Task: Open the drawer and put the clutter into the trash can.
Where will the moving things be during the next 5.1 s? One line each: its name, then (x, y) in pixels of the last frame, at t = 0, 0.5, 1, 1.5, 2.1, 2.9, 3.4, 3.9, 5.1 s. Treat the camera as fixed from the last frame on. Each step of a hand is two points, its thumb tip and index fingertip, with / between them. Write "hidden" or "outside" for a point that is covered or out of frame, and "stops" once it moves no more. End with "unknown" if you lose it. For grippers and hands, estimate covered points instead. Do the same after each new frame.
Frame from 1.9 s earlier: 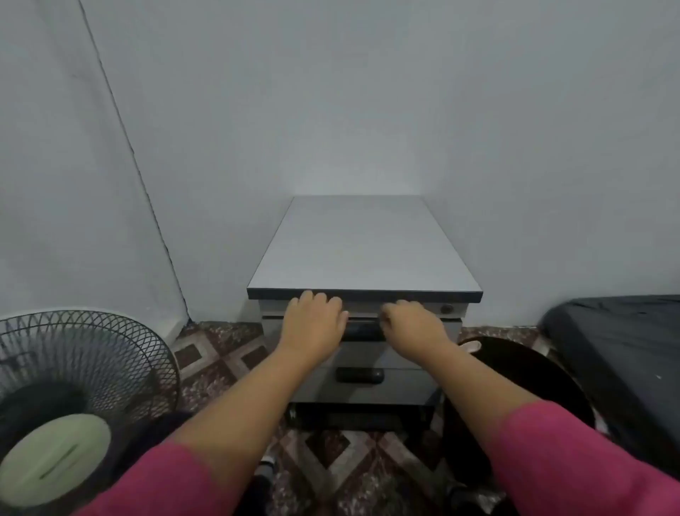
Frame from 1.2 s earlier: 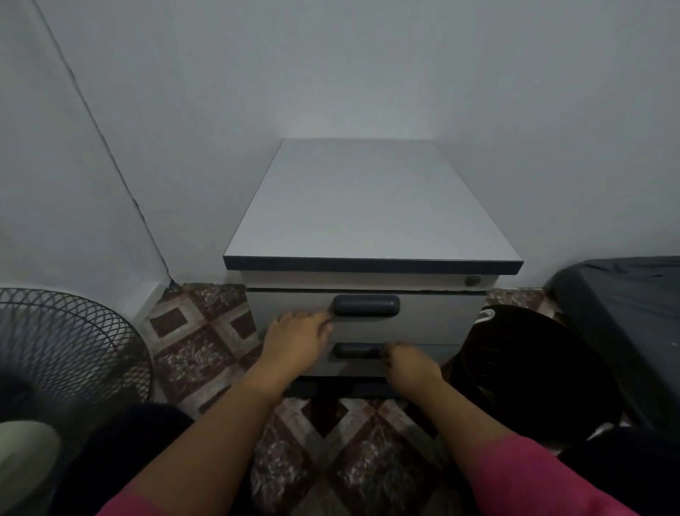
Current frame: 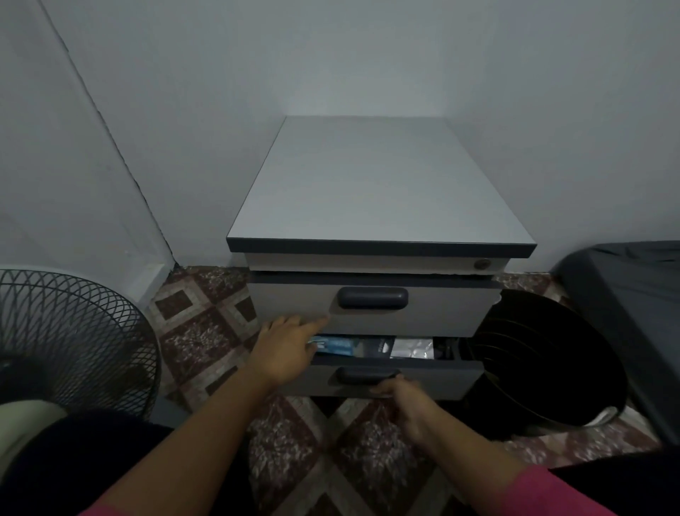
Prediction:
lower grey drawer: (368, 368) (368, 378) (368, 411) (369, 437) (371, 443) stops
bunch of white, green and yellow wrappers: hidden hidden (397, 415) (397, 415) (397, 415) (387, 433) (421, 429) (432, 447) (441, 467)
blue stapler box and wrappers: (334, 346) (334, 346) (334, 346) (334, 346) (334, 346) (334, 346) (334, 346) (338, 488) (338, 492)
left hand: (316, 337)/(328, 307) (320, 365)/(319, 369) (313, 423)/(313, 431) (303, 475)/(303, 488) (316, 431)/(315, 445) (312, 381)/(320, 372) (340, 394)/(325, 360) (363, 492)/(378, 429) (335, 504)/(346, 459)
right hand: (370, 395)/(370, 384) (427, 385)/(415, 367) (420, 431)/(430, 435) (431, 490)/(436, 493) (421, 432)/(430, 443) (400, 381)/(416, 391) (439, 373)/(432, 372) (422, 387)/(417, 371) (422, 446)/(419, 414)

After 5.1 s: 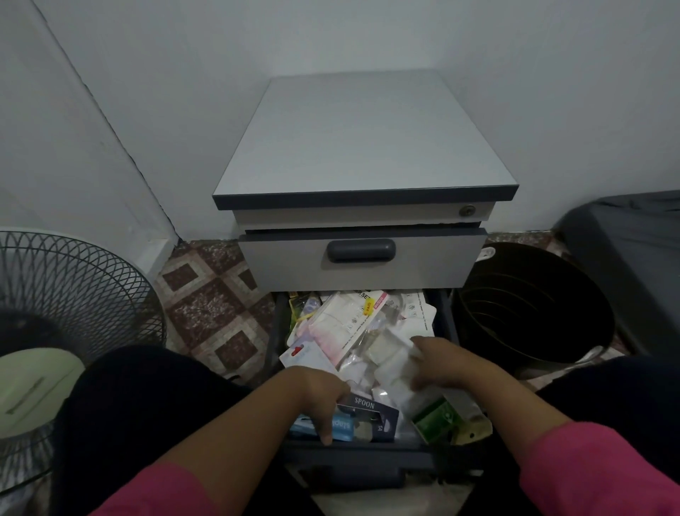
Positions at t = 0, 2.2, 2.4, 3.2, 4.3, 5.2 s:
bunch of white, green and yellow wrappers: (420, 394) (540, 330) (513, 334) (482, 339) stops
blue stapler box and wrappers: (331, 426) (542, 303) hidden hidden hidden hidden
bunch of dark spoon packaging: (372, 415) (372, 415) (372, 415) (372, 415) (361, 424) (375, 391)
left hand: (330, 436)/(341, 400) (504, 275)/(495, 294) (493, 281)/(481, 297) (408, 326)/(416, 329) (321, 426)/(322, 406) (346, 396)/(356, 379)
right hand: (409, 385)/(408, 358) (533, 302)/(535, 302) (513, 318)/(507, 321) (491, 353)/(492, 355) (392, 394)/(399, 400) (410, 335)/(409, 338)

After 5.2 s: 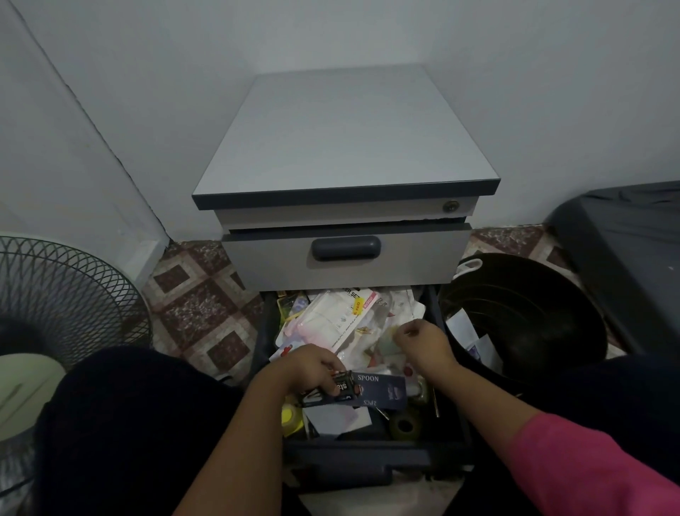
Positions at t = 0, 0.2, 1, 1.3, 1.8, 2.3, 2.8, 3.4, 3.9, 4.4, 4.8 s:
bunch of dark spoon packaging: (361, 389) (353, 380) (348, 371) (348, 368) (332, 355) (339, 370) (347, 385) (337, 367) (387, 342) (490, 335) (473, 337)
pale green stapler package: (395, 332) (396, 330) (398, 334) (398, 334) (394, 333) (399, 336) (396, 335) (409, 324) (480, 314) (518, 310) (510, 354)
left hand: (333, 394)/(344, 378) (328, 378)/(332, 372) (326, 357)/(323, 353) (322, 341)/(320, 344) (314, 348)/(309, 344) (333, 384)/(321, 371) (341, 404)/(329, 394) (350, 392)/(340, 376) (391, 353)/(394, 340) (507, 312)/(493, 315) (442, 308)/(437, 301)
right hand: (398, 332)/(397, 335) (402, 327)/(407, 331) (404, 338)/(402, 343) (404, 335)/(407, 338) (401, 340)/(403, 338) (416, 343)/(416, 342) (400, 343)/(405, 338) (421, 332)/(429, 331) (516, 313)/(512, 313) (530, 306)/(540, 315) (497, 304)/(503, 317)

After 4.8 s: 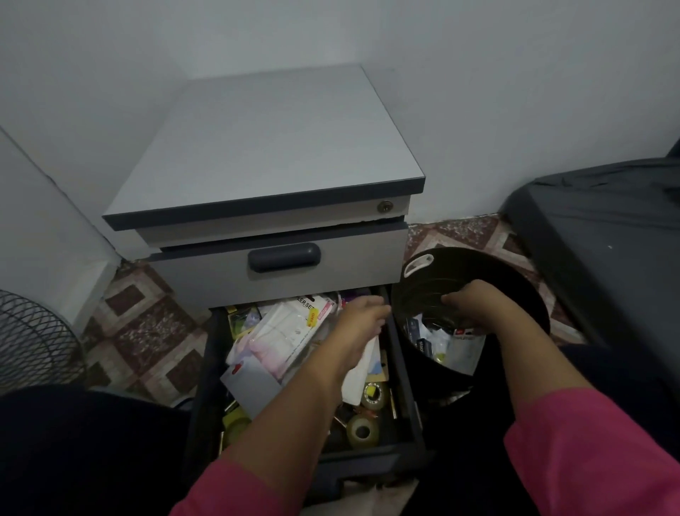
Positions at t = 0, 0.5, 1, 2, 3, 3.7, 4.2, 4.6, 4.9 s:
pink stapler package with wrappers: (287, 333) (295, 331) (335, 333) (354, 348) (358, 349) (389, 335) (403, 325) (473, 307) (458, 340)
long white backing card with wrappers: (253, 386) (253, 386) (253, 386) (297, 398) (304, 397) (296, 389) (307, 374) (422, 345) (451, 320)
left hand: (389, 309)/(386, 302) (273, 351)/(255, 319) (315, 341)/(304, 317) (312, 361)/(283, 314) (311, 377)/(307, 360) (300, 365)/(297, 350) (312, 349)/(309, 329) (416, 325)/(413, 310) (443, 292)/(439, 297)
right hand: (442, 300)/(449, 312) (347, 350)/(348, 350) (348, 344)/(353, 344) (369, 341)/(361, 335) (373, 347)/(365, 336) (407, 330)/(407, 329) (423, 317)/(424, 319) (487, 285)/(489, 292) (475, 273)/(489, 280)

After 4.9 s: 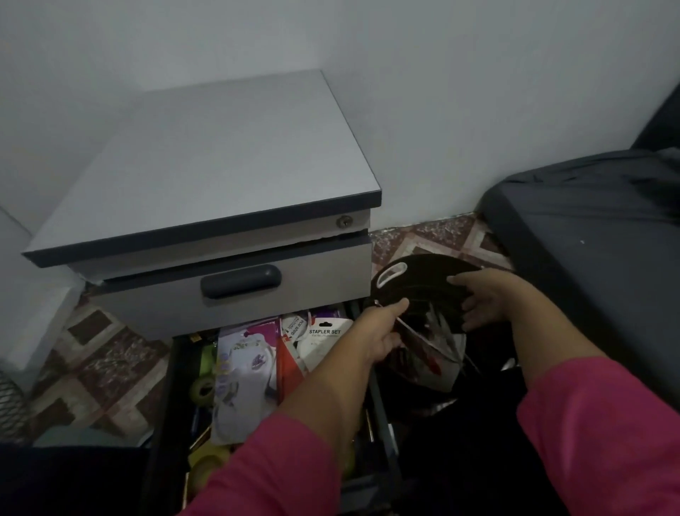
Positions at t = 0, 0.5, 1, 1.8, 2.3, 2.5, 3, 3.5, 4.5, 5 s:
long white backing card with wrappers: (421, 335) (401, 351) (401, 351) (401, 351) (401, 351) (401, 351) (401, 351) hidden hidden hidden
purple and white packaging bunch: (245, 379) (245, 379) (245, 385) (264, 390) (244, 388) (246, 386) (258, 381) (266, 386) (415, 348) (415, 348)
red packet with white card: (297, 362) (297, 362) (301, 394) (322, 390) (315, 372) (324, 367) (325, 369) (369, 360) (438, 348) (438, 348)
left hand: (412, 305)/(410, 309) (330, 327)/(335, 322) (236, 387)/(224, 380) (262, 395)/(256, 390) (239, 393)/(228, 398) (234, 392)/(229, 397) (255, 387)/(254, 380) (246, 397)/(256, 372) (402, 305)/(385, 305) (314, 347)/(319, 343)
right hand: (444, 283)/(460, 288) (390, 308)/(396, 318) (313, 390)/(319, 372) (317, 387)/(346, 359) (328, 360)/(335, 361) (333, 353)/(344, 349) (326, 359)/(335, 357) (377, 348)/(377, 357) (450, 293)/(475, 300) (385, 324)/(392, 334)

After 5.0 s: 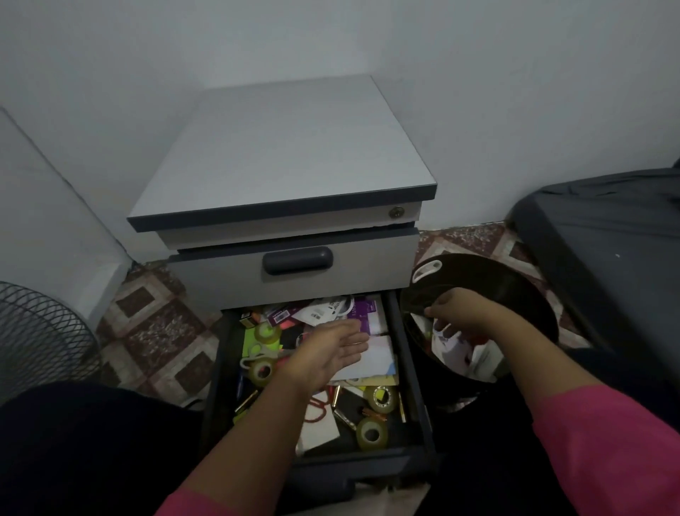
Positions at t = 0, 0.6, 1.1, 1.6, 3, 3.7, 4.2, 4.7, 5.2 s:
short white backing card with packaging: (367, 360) (316, 363) (325, 364) (331, 370) (356, 348) (481, 306) (455, 327) stops
small clear plastic blister: (285, 438) (285, 438) (290, 437) (297, 379) (300, 365) (443, 318) (423, 308) stops
left hand: (359, 327)/(362, 325) (274, 364)/(282, 360) (288, 422)/(290, 406) (286, 369)/(284, 365) (289, 371)/(291, 369) (435, 305)/(439, 309) (329, 339)/(333, 341) (308, 437)/(305, 443) (307, 443)/(307, 450)
right hand: (426, 311)/(431, 322) (361, 363)/(360, 327) (361, 375)/(361, 341) (358, 383)/(357, 349) (373, 348)/(372, 349) (477, 292)/(498, 305) (385, 327)/(389, 333) (363, 443)/(365, 434) (368, 448)/(368, 435)

